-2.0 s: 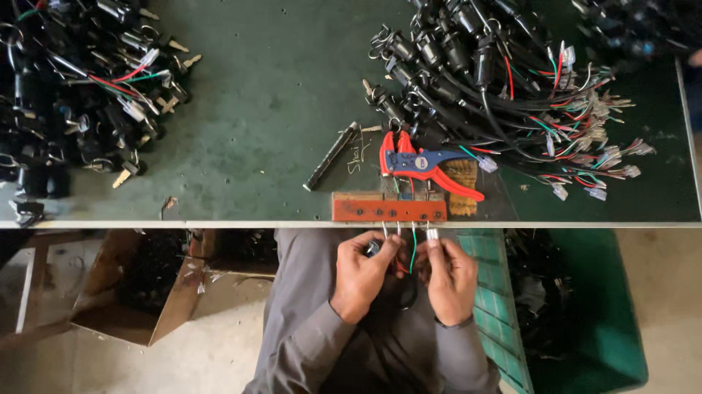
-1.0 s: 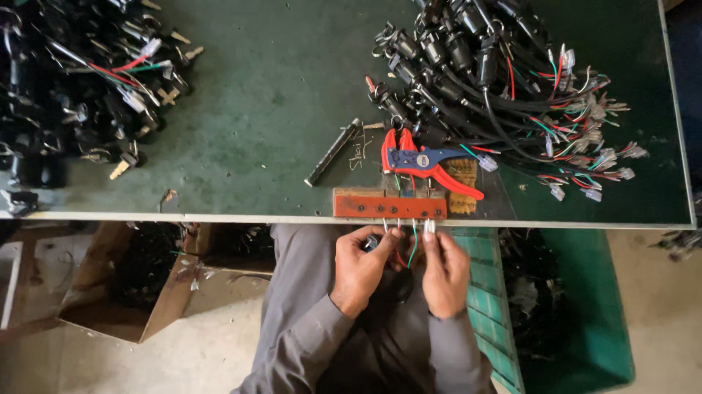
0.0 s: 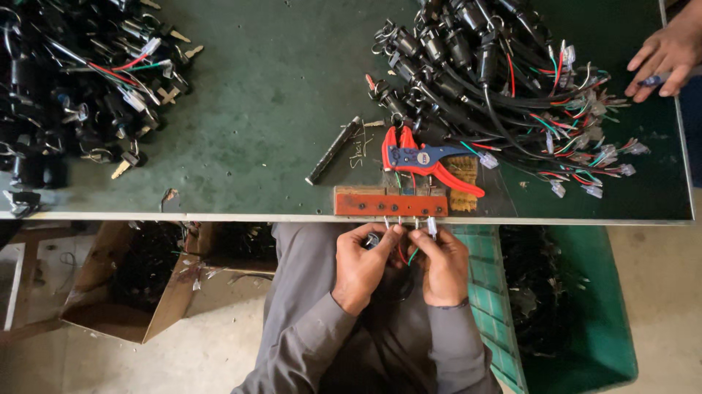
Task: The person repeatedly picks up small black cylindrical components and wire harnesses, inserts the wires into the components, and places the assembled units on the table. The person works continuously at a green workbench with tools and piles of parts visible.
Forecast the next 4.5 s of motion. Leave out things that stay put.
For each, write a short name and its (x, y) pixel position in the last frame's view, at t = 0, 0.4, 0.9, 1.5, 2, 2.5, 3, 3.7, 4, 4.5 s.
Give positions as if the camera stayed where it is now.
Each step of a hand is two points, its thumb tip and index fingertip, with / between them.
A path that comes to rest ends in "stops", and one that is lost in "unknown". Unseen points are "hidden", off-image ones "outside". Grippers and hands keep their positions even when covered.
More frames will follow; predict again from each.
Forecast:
black ignition switch with keys and wire harness: (386, 256) (387, 257) (378, 268) (407, 337) (418, 347) (459, 357) (454, 369) (425, 343) (422, 355) (441, 342)
left hand: (398, 227)/(399, 240) (399, 229)/(400, 239) (397, 245)/(388, 241) (416, 351)/(422, 304) (413, 331)/(413, 300) (424, 335)/(430, 290) (448, 356)/(441, 298) (414, 329)/(416, 302) (405, 337)/(424, 313) (408, 237)/(406, 249)
right hand: (417, 237)/(417, 234) (419, 231)/(413, 230) (402, 239)/(398, 237) (433, 312)/(424, 314) (434, 312)/(427, 316) (437, 326)/(441, 299) (451, 300)/(459, 299) (466, 311)/(462, 326) (432, 310)/(431, 327) (466, 310)/(454, 317)

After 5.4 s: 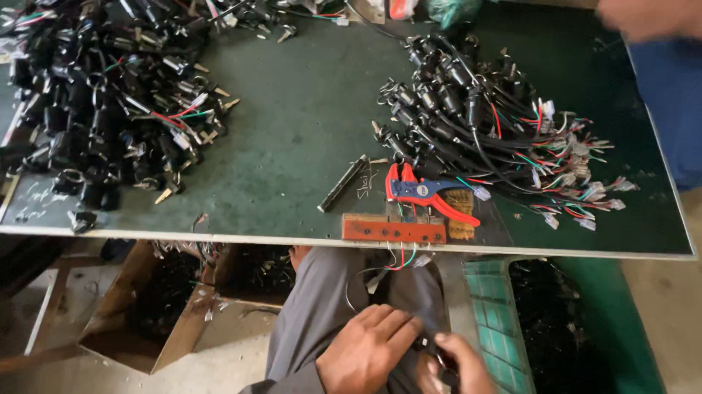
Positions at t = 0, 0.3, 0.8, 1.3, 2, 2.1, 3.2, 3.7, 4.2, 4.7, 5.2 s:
black ignition switch with keys and wire harness: (422, 343) (384, 320) (74, 117) (126, 120) stops
black ignition switch with keys and wire harness: hidden hidden hidden hidden (376, 307) (374, 310) (377, 307) (375, 281) (374, 267) (376, 261) (379, 264)
left hand: (395, 359)/(410, 322) (416, 345)/(420, 322) (200, 117)/(205, 101) (330, 296)/(332, 273) (408, 306)/(403, 297) (405, 305)/(402, 294) (406, 302)/(404, 300) (399, 267)/(398, 262) (391, 249)/(391, 252) (395, 243)/(396, 244) (401, 247)/(402, 257)
right hand: (454, 322)/(442, 329) (434, 310)/(431, 300) (556, 180)/(550, 170) (453, 313)/(434, 297) (417, 320)/(414, 312) (425, 317)/(417, 309) (412, 310)/(414, 311) (415, 263)/(420, 266) (404, 248)/(409, 251) (405, 255)/(413, 246) (422, 252)/(428, 256)

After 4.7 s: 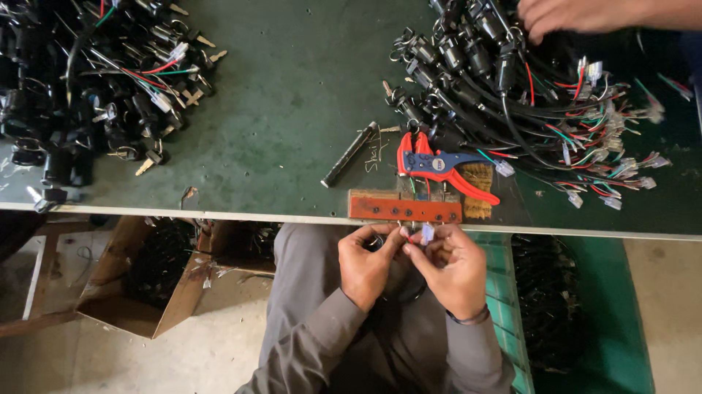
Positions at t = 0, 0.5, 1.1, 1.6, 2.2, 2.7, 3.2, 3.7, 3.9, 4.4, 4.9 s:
black ignition switch with keys and wire harness: (380, 250) (382, 252) (384, 251) (382, 250) (381, 246) (381, 246) (381, 247) (411, 337) (400, 326) (411, 320) (417, 319)
left hand: (402, 230)/(402, 230) (408, 234)/(408, 245) (408, 235)/(407, 246) (409, 235)/(408, 246) (403, 230)/(401, 241) (403, 229)/(403, 235) (405, 226)/(403, 233) (412, 362)/(425, 332) (396, 340)/(414, 315) (397, 329)/(416, 313) (396, 332)/(427, 300)
right hand: (412, 245)/(422, 235) (430, 240)/(437, 244) (425, 237)/(431, 244) (457, 232)/(444, 241) (438, 235)/(422, 243) (412, 241)/(409, 241) (409, 244)/(405, 240) (427, 252)/(417, 262) (429, 324)/(424, 320) (425, 314)/(413, 310) (432, 309)/(427, 324)

